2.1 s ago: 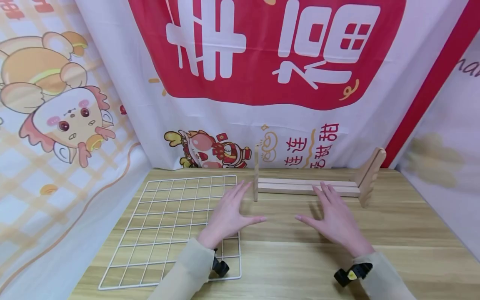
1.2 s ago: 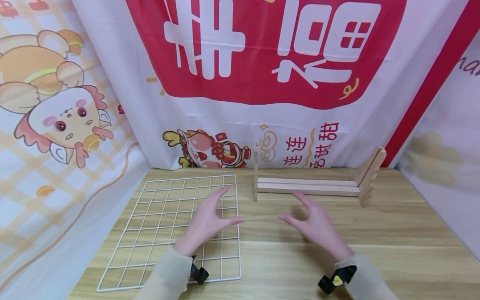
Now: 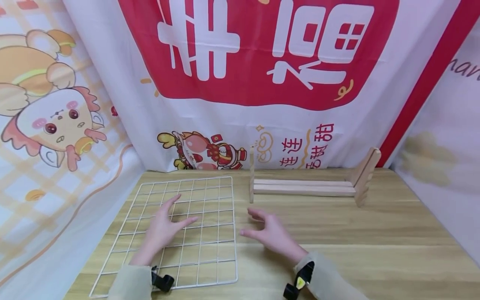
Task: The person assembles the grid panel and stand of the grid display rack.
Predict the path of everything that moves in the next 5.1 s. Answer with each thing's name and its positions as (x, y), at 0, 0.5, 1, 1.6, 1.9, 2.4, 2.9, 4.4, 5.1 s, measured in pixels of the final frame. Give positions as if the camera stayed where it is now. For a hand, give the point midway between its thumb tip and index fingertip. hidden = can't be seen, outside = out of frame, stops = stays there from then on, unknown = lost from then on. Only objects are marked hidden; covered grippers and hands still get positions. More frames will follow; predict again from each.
white wire grid panel: (176, 227) (176, 227) (176, 227) (177, 227) (182, 227) (189, 225) (188, 225) (188, 215) (189, 205)
left hand: (184, 204) (159, 203) (137, 211) (132, 214) (138, 214) (137, 217) (133, 218) (129, 207) (126, 192)
right hand: (241, 219) (228, 228) (226, 231) (227, 231) (232, 229) (243, 224) (244, 223) (243, 220) (247, 214)

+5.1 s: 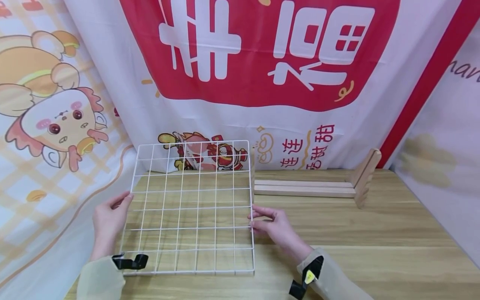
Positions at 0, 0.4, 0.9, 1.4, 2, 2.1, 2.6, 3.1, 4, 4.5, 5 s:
white wire grid panel: (191, 205) (189, 201) (187, 192) (188, 186) (189, 186) (189, 186) (191, 187) (189, 186) (189, 186) (188, 187) (187, 189)
left hand: (127, 192) (122, 186) (116, 177) (113, 172) (114, 173) (115, 173) (119, 174) (119, 170) (145, 164) stops
right hand: (247, 214) (247, 211) (249, 205) (252, 201) stops

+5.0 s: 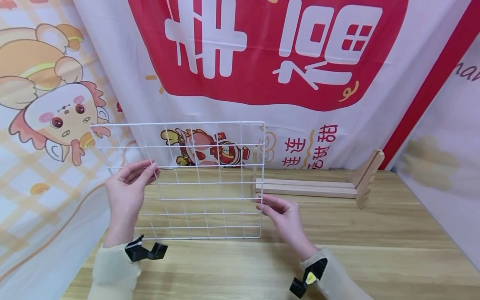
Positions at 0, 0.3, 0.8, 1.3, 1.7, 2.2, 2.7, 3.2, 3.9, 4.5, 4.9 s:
right hand: (256, 201) (266, 197) (295, 183) (323, 177) (347, 177) (374, 178) (384, 174) (383, 163) (371, 156) (366, 156) (369, 165)

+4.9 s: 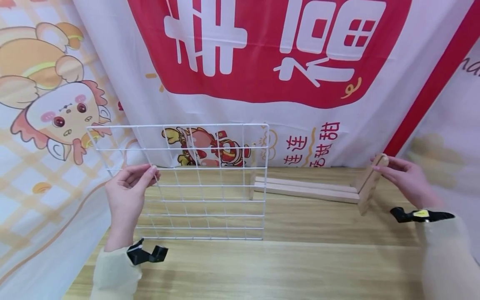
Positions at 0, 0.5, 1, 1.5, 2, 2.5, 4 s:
white wire grid panel: (191, 187) (191, 188) (191, 189) (191, 189) (191, 188) (191, 188) (230, 189)
wooden rack stand: (306, 190) (303, 193) (297, 196) (284, 199) (275, 204) (263, 210) (255, 215)
left hand: (149, 167) (149, 167) (150, 166) (150, 167) (150, 167) (151, 166) (192, 151)
right hand: (372, 163) (371, 169) (362, 170) (347, 169) (337, 172) (327, 178) (317, 185)

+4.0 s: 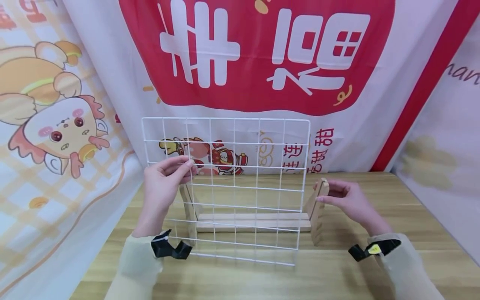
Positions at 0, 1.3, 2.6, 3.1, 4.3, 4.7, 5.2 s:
white wire grid panel: (227, 197) (245, 151) (252, 110) (250, 108) (252, 113) (252, 116) (253, 120)
left hand: (188, 160) (207, 109) (211, 71) (208, 68) (210, 74) (209, 77) (210, 82)

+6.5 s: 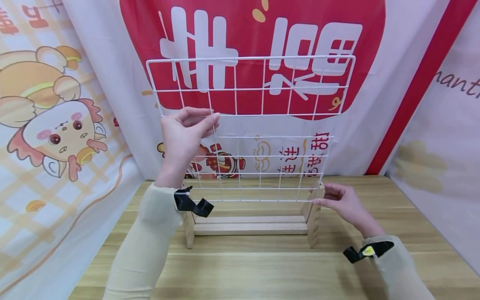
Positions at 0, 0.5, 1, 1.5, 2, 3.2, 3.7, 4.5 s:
white wire grid panel: (251, 142) (250, 148) (250, 149) (252, 154) (252, 157) (252, 164) (251, 168) (251, 174)
left hand: (210, 110) (210, 117) (211, 121) (211, 125) (209, 129) (164, 136) (166, 140) (169, 147)
right hand: (311, 192) (311, 193) (324, 158) (331, 125) (331, 128) (327, 136) (324, 140) (321, 148)

